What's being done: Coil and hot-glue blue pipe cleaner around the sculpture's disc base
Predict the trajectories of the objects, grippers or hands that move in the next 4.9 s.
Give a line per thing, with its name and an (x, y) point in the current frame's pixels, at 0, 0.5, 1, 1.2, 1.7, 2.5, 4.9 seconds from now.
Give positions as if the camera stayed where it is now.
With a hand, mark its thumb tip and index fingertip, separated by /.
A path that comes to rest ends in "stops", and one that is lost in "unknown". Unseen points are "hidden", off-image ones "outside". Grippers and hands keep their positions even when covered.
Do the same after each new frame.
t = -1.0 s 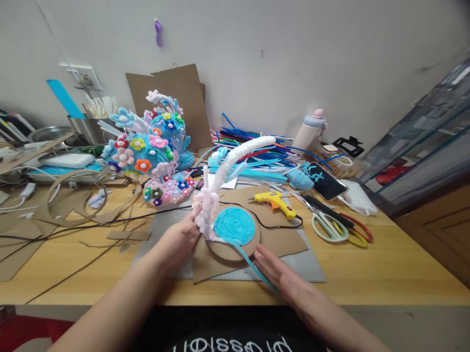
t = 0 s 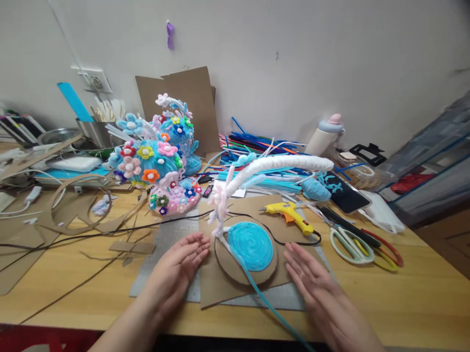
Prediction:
left hand: (202, 245)/(202, 233) (213, 274)/(219, 286) (231, 296)/(249, 281) (225, 290)/(248, 279) (227, 294)/(249, 284) (221, 280)/(244, 280) (252, 275)/(250, 245)
right hand: (305, 272)/(292, 247) (252, 294)/(243, 282) (252, 281)/(245, 287) (256, 270)/(257, 286) (252, 280)/(252, 289) (253, 273)/(256, 291) (276, 252)/(276, 256)

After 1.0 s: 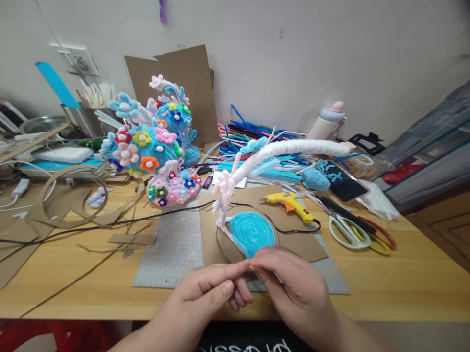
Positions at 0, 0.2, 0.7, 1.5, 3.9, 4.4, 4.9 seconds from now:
long blue pipe cleaner: (245, 252) (245, 252) (245, 252) (245, 252) (262, 277) stops
left hand: (239, 283)/(255, 269) (232, 278)/(254, 267) (235, 282)/(256, 272) (227, 269)/(250, 268) (255, 263)/(252, 234) stops
right hand: (258, 268)/(252, 275) (261, 258)/(262, 273) (258, 267)/(259, 276) (258, 260)/(261, 277) (279, 240)/(279, 244) (245, 209)/(236, 202) (245, 202)/(238, 199)

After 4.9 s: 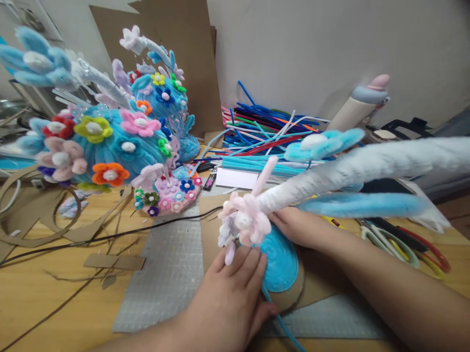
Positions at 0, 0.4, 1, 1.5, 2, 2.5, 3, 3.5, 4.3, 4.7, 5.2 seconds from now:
white arch sculpture with disc base: (273, 260) (274, 258) (265, 260) (265, 260) (267, 260) (267, 260) (268, 260) (267, 259) (268, 261) (267, 264) (277, 280)
long blue pipe cleaner: (283, 327) (285, 327) (285, 331) (285, 331) (285, 331) (285, 331) (291, 339) (292, 339) (291, 337) (293, 344) (299, 350)
left hand: (280, 310)/(270, 258) (282, 314)/(272, 261) (271, 298)/(275, 270) outside (284, 335)/(264, 342) (284, 331)/(265, 345) (279, 314)/(273, 319) (282, 325)/(271, 329) (284, 340)/(263, 351) outside (274, 343)/outside
right hand: (259, 213)/(249, 207) (285, 203)/(282, 210) (273, 239)/(272, 245) (276, 349)/(269, 330) (271, 221)/(266, 221) (266, 221)/(265, 226) (273, 213)/(275, 220) (277, 227)/(277, 230) (291, 248)/(295, 256) (287, 264)/(287, 271) (328, 245)/(322, 250)

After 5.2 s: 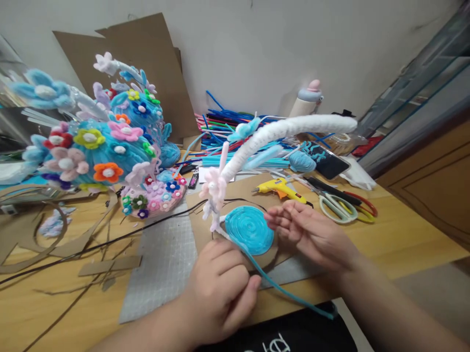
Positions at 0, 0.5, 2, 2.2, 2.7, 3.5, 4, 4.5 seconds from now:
yellow hot glue gun: (281, 189) (281, 189) (277, 188) (279, 184) (315, 196) (269, 231) stops
long blue pipe cleaner: (275, 286) (280, 290) (285, 294) (285, 294) (288, 296) (265, 295) (280, 296) (265, 296)
left hand: (252, 277)/(248, 295) (232, 268)/(242, 270) (217, 250)/(232, 237) (218, 248)/(232, 237) (242, 260)/(249, 252) (232, 254)/(235, 249) (242, 263)/(253, 261) (225, 258)/(234, 252)
right hand: (286, 208)/(284, 213) (263, 219)/(263, 224) (283, 197)/(281, 193) (288, 194)/(286, 190) (310, 209)/(305, 208) (268, 238)/(260, 236) (266, 239)/(260, 236) unknown

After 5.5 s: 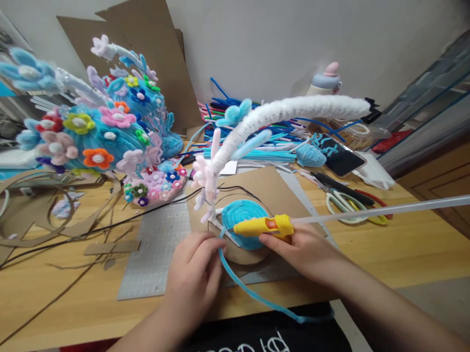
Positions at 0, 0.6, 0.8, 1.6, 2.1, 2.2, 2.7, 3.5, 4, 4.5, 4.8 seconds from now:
yellow hot glue gun: (266, 227) (271, 230) (268, 230) (271, 236) (278, 243) (279, 245) (276, 246) (283, 248) (280, 252) stops
right hand: (260, 234)/(257, 237) (263, 237)/(261, 235) (263, 235)/(263, 236) (264, 243)/(266, 244) (271, 250)/(274, 254) (272, 251)/(275, 255) (268, 253)/(279, 262) (273, 256)/(274, 259) (274, 258)/(276, 261) (278, 263)/(281, 267) (278, 260)/(279, 263)

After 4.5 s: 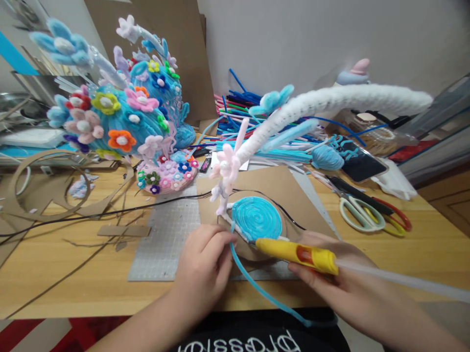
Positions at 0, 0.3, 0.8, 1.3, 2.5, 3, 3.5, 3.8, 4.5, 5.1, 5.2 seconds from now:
yellow hot glue gun: (297, 254) (295, 253) (304, 250) (316, 247) (329, 228) (323, 216) (327, 225) (328, 233) (307, 155) (286, 177) (286, 177)
long blue pipe cleaner: (257, 287) (257, 288) (257, 288) (258, 289) (258, 291) (258, 290) (258, 290) (258, 290) (261, 298) (260, 295) (258, 292)
left hand: (229, 246)/(237, 242) (229, 245)/(237, 241) (229, 246)/(237, 242) (228, 246)/(237, 242) (228, 246)/(238, 242) (229, 246)/(238, 242) (229, 246)/(238, 242) (229, 246)/(238, 242) (232, 249)/(246, 244) (223, 235)/(231, 229) (222, 235)/(234, 224)
right hand: (290, 262)/(293, 266) (290, 259)/(290, 262) (298, 257)/(296, 258) (312, 256)/(307, 261) (323, 239)/(354, 261) (318, 223)/(322, 232) (321, 233)/(349, 257) (322, 240)/(326, 251) (301, 164)/(299, 159) (311, 211)/(296, 202) (285, 278)/(265, 238)

